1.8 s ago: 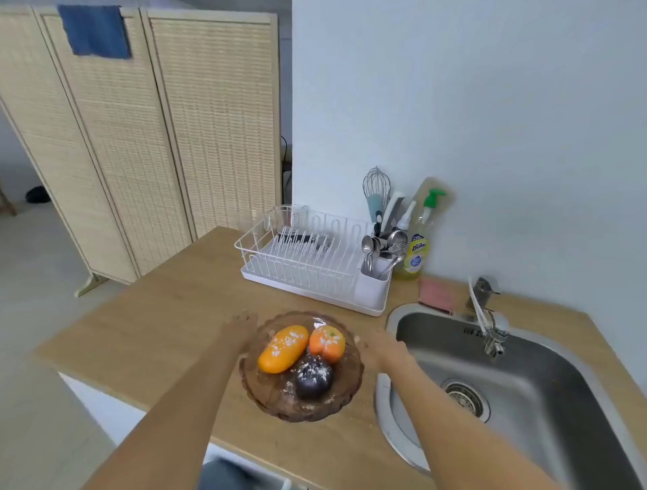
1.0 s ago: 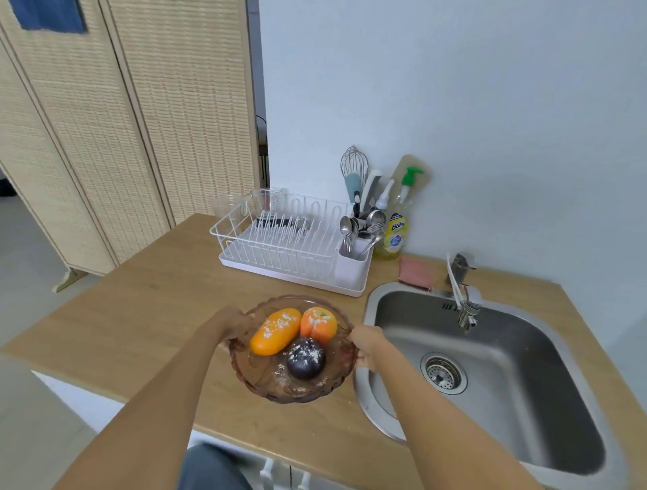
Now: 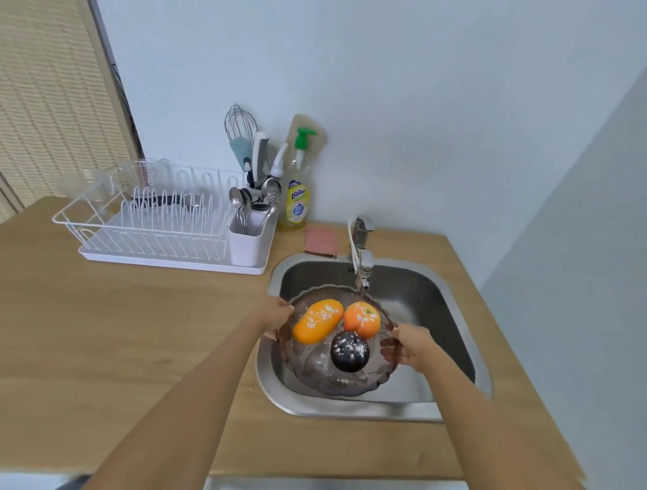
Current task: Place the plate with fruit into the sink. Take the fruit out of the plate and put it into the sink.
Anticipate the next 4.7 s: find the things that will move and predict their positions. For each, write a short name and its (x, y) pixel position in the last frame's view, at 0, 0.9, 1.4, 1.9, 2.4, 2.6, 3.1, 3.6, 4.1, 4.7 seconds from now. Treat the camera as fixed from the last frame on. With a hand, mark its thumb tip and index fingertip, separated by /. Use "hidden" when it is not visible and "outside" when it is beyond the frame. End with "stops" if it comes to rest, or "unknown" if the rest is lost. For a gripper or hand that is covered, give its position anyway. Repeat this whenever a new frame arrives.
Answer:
brown glass plate: (339, 340) (353, 359) (347, 359) (346, 361) stops
yellow-orange mango: (317, 321) (335, 341) (329, 341) stops
red-orange apple: (362, 319) (371, 333) (363, 333) stops
dark purple round fruit: (350, 352) (365, 368) (358, 368) (359, 368) (359, 367) (360, 369) (410, 336) (399, 313) (398, 305) (397, 304)
left hand: (291, 305)/(289, 312) (309, 335)/(308, 336) (304, 340)/(304, 344) (303, 343)/(304, 346) (302, 346)/(302, 348) (302, 346)/(302, 348) (298, 343)/(299, 345) stops
right hand: (393, 338)/(384, 334) (398, 346)/(390, 350) (389, 345)/(385, 347) (396, 343)/(401, 341) (352, 385)/(368, 353) (354, 384)/(368, 356) (401, 343)/(422, 338) (388, 320)/(412, 313) (385, 313)/(414, 308) (355, 337)/(376, 339)

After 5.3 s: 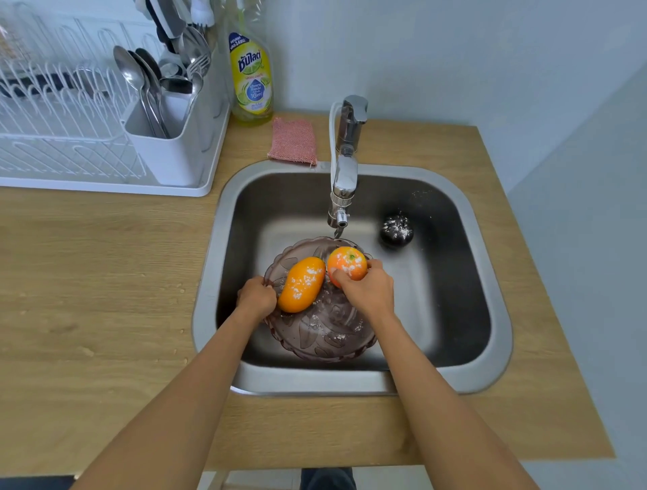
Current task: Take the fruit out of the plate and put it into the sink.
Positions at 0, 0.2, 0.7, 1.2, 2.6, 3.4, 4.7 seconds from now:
yellow-orange mango: (301, 284) (301, 284) (301, 284) (301, 284) (305, 287) (377, 281) (421, 311)
red-orange apple: (347, 266) (383, 250) (415, 260) stops
left hand: (266, 286)/(269, 286) (266, 286)/(269, 285) (267, 287)/(270, 287) (268, 286)/(272, 287) (277, 297)/(283, 295) (268, 296)/(268, 294) (269, 295)/(269, 295)
right hand: (333, 269)/(362, 262) (367, 255)/(397, 248) (399, 261)/(432, 269) (398, 254)/(431, 266) (294, 293)/(326, 286) (370, 291)/(396, 272) (415, 313)/(442, 297)

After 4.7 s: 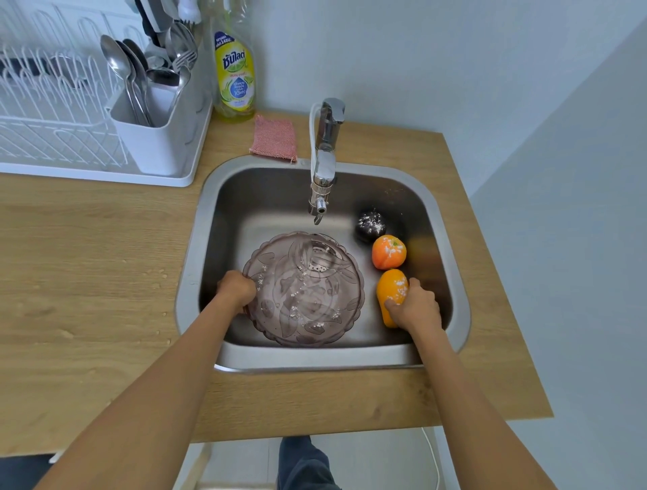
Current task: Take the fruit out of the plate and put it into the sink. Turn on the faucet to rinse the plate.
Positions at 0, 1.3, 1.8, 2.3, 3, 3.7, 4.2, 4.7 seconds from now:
brown glass plate: (303, 289) (307, 286) (307, 286) (307, 286) (307, 286) (310, 267) (307, 258) (334, 270)
yellow-orange mango: (392, 297) (382, 274) stops
left hand: (249, 285)/(249, 286) (251, 280)/(254, 280) (252, 281)/(254, 280) (251, 282)/(254, 280) (259, 288)/(257, 285) (255, 269)/(261, 266) (261, 264)/(258, 254) (297, 292)/(300, 280)
right hand: (387, 300)/(411, 286) (341, 119)/(329, 136) (342, 119)/(333, 125) (342, 113)/(333, 114) (356, 151)/(351, 155) (359, 275)/(355, 282) (357, 268)/(351, 261) (386, 273)/(381, 259)

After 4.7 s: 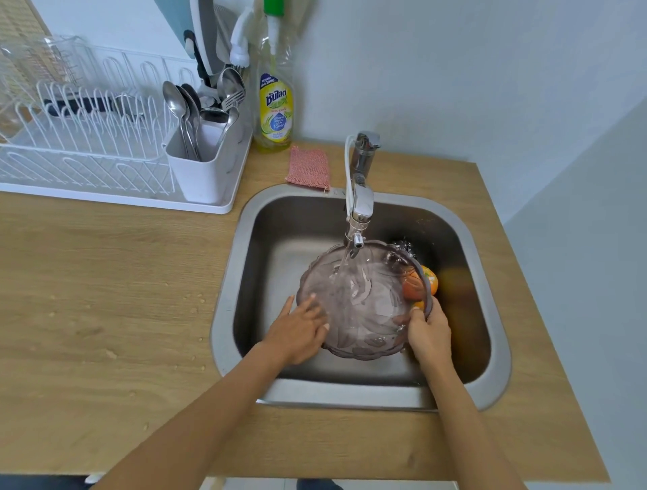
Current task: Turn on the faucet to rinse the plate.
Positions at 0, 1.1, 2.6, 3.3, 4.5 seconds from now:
brown glass plate: (364, 300) (360, 286) (341, 309) (353, 302) (322, 273)
left hand: (326, 321)/(329, 308) (342, 333)/(349, 321) (361, 325)/(369, 298) (312, 285)/(317, 253) (280, 279)/(276, 258)
right hand: (419, 306)/(413, 291) (408, 295)/(412, 276) (396, 313)/(384, 301) (404, 311)/(394, 299) (368, 289)/(371, 290)

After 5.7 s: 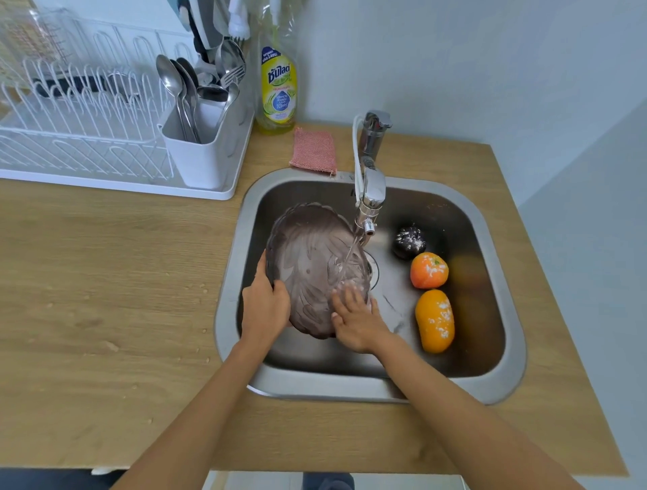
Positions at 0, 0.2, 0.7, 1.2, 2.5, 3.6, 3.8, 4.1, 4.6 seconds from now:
brown glass plate: (317, 270) (324, 281) (342, 301) (342, 300) (331, 296) (295, 268) (283, 263) (283, 261) (291, 261)
left hand: (275, 277)/(265, 247) (279, 281)/(281, 269) (287, 297)/(302, 289) (285, 296)/(302, 288) (283, 294)/(295, 290) (259, 249)/(251, 218) (259, 237)/(245, 189) (284, 233)/(261, 183) (297, 226)/(284, 176)
right hand: (335, 312)/(333, 286) (348, 296)/(346, 266) (348, 277)/(343, 248) (307, 316)/(296, 290) (347, 289)/(342, 264) (328, 314)/(321, 308) (311, 315)/(300, 309) (300, 317)/(290, 313) (299, 312)/(292, 313)

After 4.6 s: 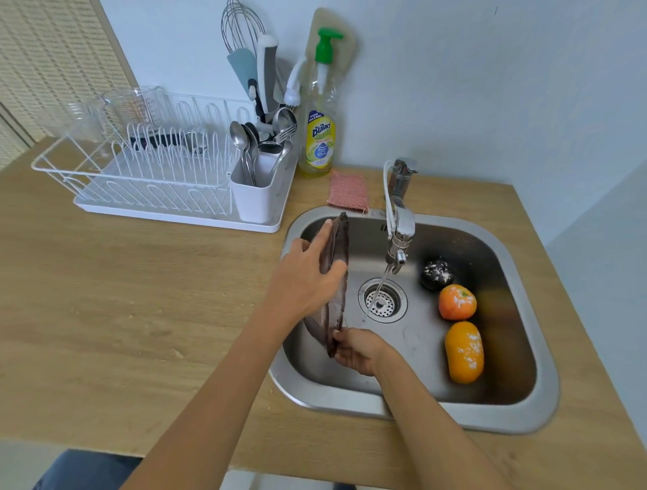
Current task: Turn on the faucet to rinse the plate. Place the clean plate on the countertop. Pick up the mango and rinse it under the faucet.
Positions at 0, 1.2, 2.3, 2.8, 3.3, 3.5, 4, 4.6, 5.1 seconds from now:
brown glass plate: (331, 286) (231, 280) (196, 303) (183, 304) stops
yellow-orange mango: (464, 352) (464, 352) (464, 352) (464, 352) (464, 352) (464, 352) (463, 352) (450, 342) (407, 314)
left hand: (338, 255)/(328, 213) (154, 297)/(166, 283) (97, 309)/(117, 312) (255, 289)/(241, 260) (395, 347)/(382, 310) (421, 345)/(407, 312) (457, 344)/(440, 331) (438, 325)/(440, 331) (387, 294)/(393, 291)
right hand: (333, 335)/(328, 336) (285, 294)/(284, 271) (262, 293)/(260, 293) (329, 314)/(339, 288) (423, 339)/(435, 313) (455, 333)/(464, 313) (477, 324)/(479, 327) (488, 315)/(475, 330) (426, 308)/(405, 317)

